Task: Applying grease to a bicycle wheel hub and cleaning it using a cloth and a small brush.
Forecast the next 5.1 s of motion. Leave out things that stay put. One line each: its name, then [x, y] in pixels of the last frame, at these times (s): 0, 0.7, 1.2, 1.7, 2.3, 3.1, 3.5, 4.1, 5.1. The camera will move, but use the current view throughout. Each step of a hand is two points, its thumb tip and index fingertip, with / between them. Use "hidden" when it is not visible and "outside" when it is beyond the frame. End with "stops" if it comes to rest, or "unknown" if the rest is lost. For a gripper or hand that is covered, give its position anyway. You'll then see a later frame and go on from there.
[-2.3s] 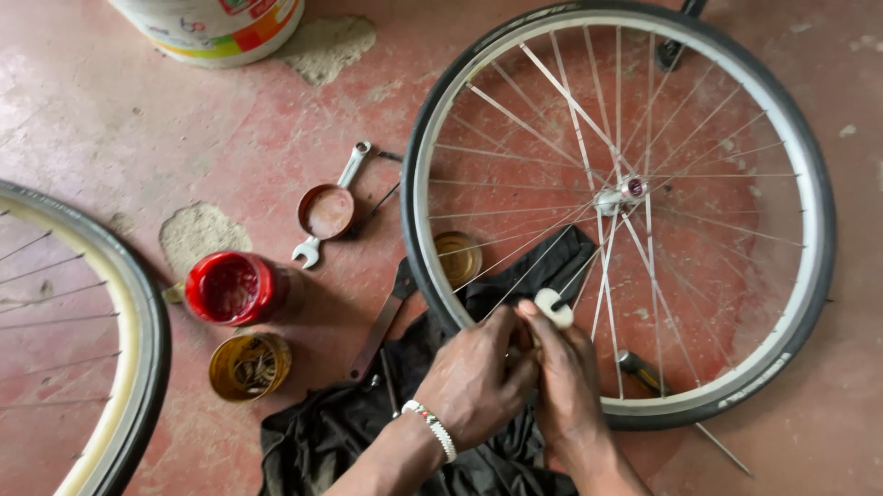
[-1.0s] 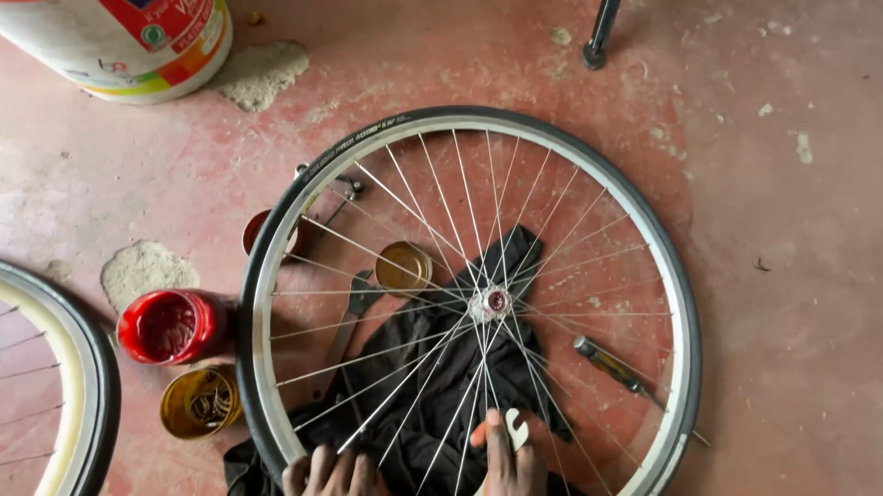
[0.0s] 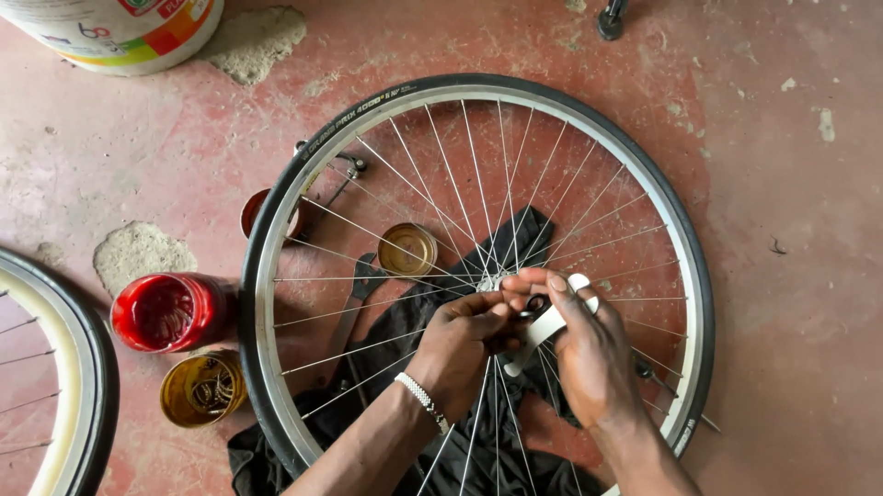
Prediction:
flat silver cone wrench: [546, 325] [567, 340] [561, 294] [542, 297] [546, 306] [539, 336] [506, 337] [514, 295] [502, 293]
small black hub dust cap: [535, 306] [514, 299] [509, 288] [506, 289] [505, 291] stops
left hand: [507, 306]/[523, 310] [522, 315]/[510, 300] [478, 303]/[470, 297] [473, 307]/[461, 321] [477, 305]/[461, 321] [517, 316]/[530, 326] [516, 313]/[500, 271] [476, 313]/[468, 265] [477, 303]/[476, 285]
right hand: [555, 282]/[518, 276] [527, 303]/[533, 296] [520, 286]/[523, 276] [514, 286]/[512, 279] [504, 297]/[514, 284] [554, 266]/[519, 297] [514, 382]/[522, 390] [515, 326]/[518, 334] [507, 331]/[511, 339]

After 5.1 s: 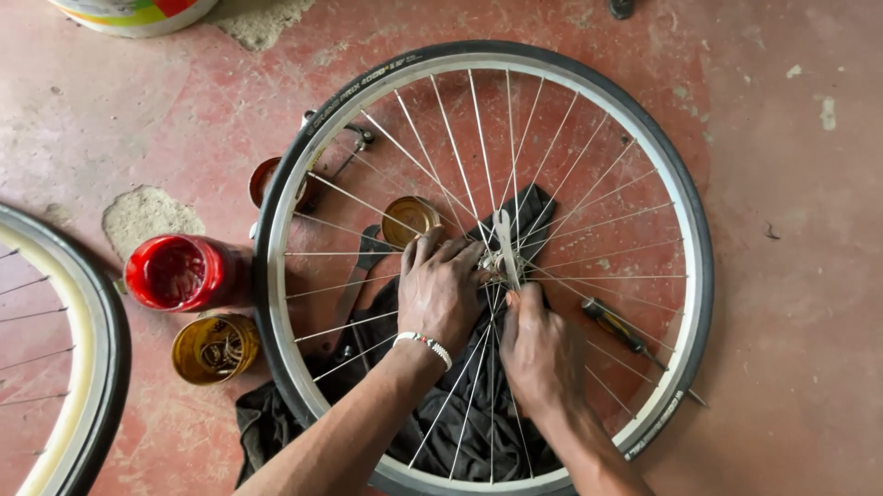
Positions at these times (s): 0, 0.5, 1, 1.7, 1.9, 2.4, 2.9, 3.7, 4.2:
bicycle wheel with silver rim and black tire: [490, 266] [490, 266] [490, 266] [492, 267] [495, 271] [614, 146] [659, 183] [520, 272] [519, 270]
flat silver cone wrench: [509, 265] [511, 266] [524, 254] [693, 256] [749, 345] outside outside [805, 306] [484, 293]
left hand: [485, 274]/[484, 256] [487, 272]/[484, 253] [489, 272]/[487, 252] [360, 207]/[328, 170] [303, 171]/[264, 191] outside/[299, 33] outside [306, 222]/[306, 193] [521, 312]/[519, 315]
right hand: [513, 301]/[516, 309] [511, 305]/[513, 318] [514, 300]/[515, 314] [685, 299]/[674, 294] [736, 351]/[725, 352] [866, 314]/[840, 320] outside [778, 320]/[754, 322] [502, 336]/[488, 337]

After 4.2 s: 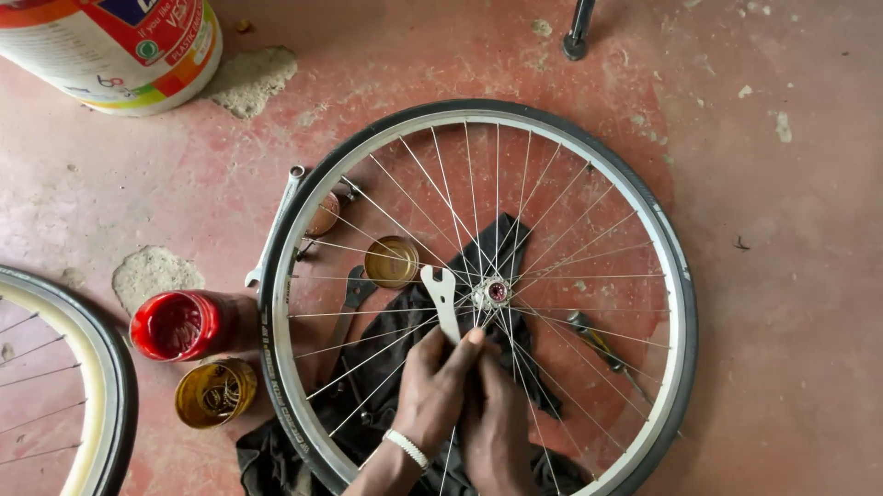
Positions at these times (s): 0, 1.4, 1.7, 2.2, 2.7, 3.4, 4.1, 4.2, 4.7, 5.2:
flat silver cone wrench: [448, 320] [412, 359] [413, 360] [414, 360] [416, 360] [426, 343] [543, 308] [526, 302] [508, 299] [498, 300]
left hand: [480, 335]/[483, 337] [421, 365]/[424, 390] [422, 365]/[423, 392] [422, 366]/[425, 390] [424, 366]/[428, 390] [422, 352]/[432, 377] [487, 297]/[471, 304] [489, 304]/[470, 305] [486, 302]/[460, 304] [484, 300]/[463, 306]
right hand: [467, 359]/[456, 360] [505, 293]/[511, 284] [509, 300]/[504, 288] [487, 306]/[497, 284] [487, 306]/[495, 290] [500, 316]/[503, 312] [531, 330]/[539, 315] [524, 330]/[532, 318] [513, 338]/[510, 324] [511, 333]/[509, 330]

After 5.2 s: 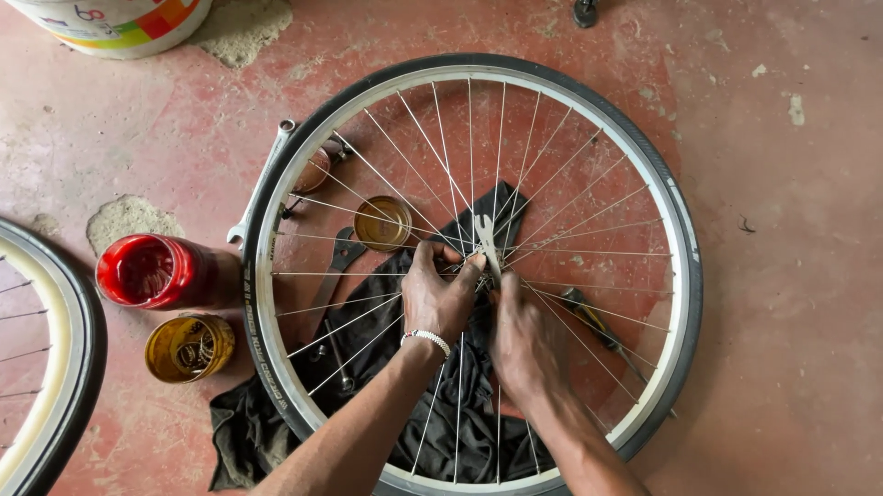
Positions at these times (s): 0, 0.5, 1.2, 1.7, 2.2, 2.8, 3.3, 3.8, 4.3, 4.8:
flat silver cone wrench: [493, 262] [517, 257] [488, 264] [524, 258] [484, 272] [548, 242] [541, 248] [517, 266] [506, 283] [534, 298]
small black hub dust cap: [486, 260] [482, 259] [628, 147] outside stops
right hand: [504, 297]/[503, 294] [505, 287]/[512, 292] [491, 303]/[495, 302] [507, 291]/[517, 294] [484, 308]/[496, 312] [516, 275]/[517, 291] [516, 297]/[513, 302] [508, 297]/[512, 314] [502, 318]/[502, 334] [523, 328]/[513, 350]

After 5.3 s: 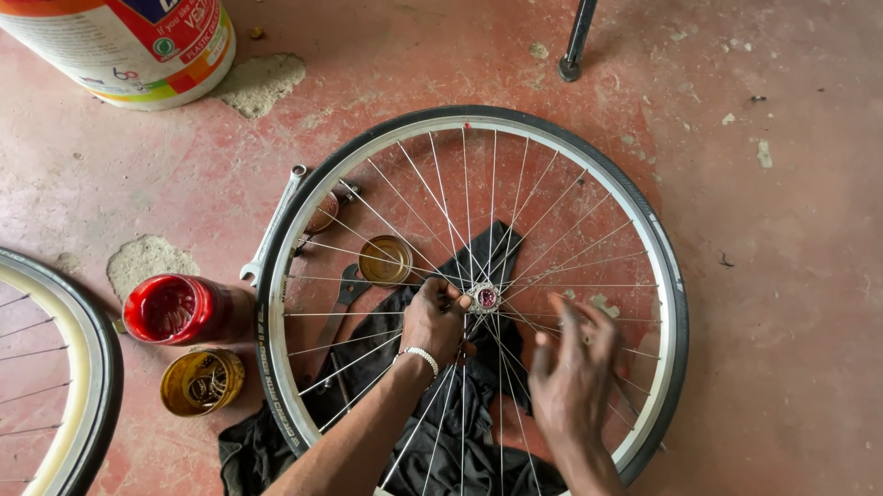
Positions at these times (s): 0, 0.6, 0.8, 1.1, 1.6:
left hand: [466, 294]/[456, 299] [479, 302]/[467, 301] [478, 302]/[466, 300] [481, 303]/[468, 301] [467, 297]/[457, 300]
right hand: [537, 335]/[556, 304] [515, 322]/[489, 309] [515, 323]/[491, 301] [502, 327]/[483, 294] [502, 320]/[481, 299]

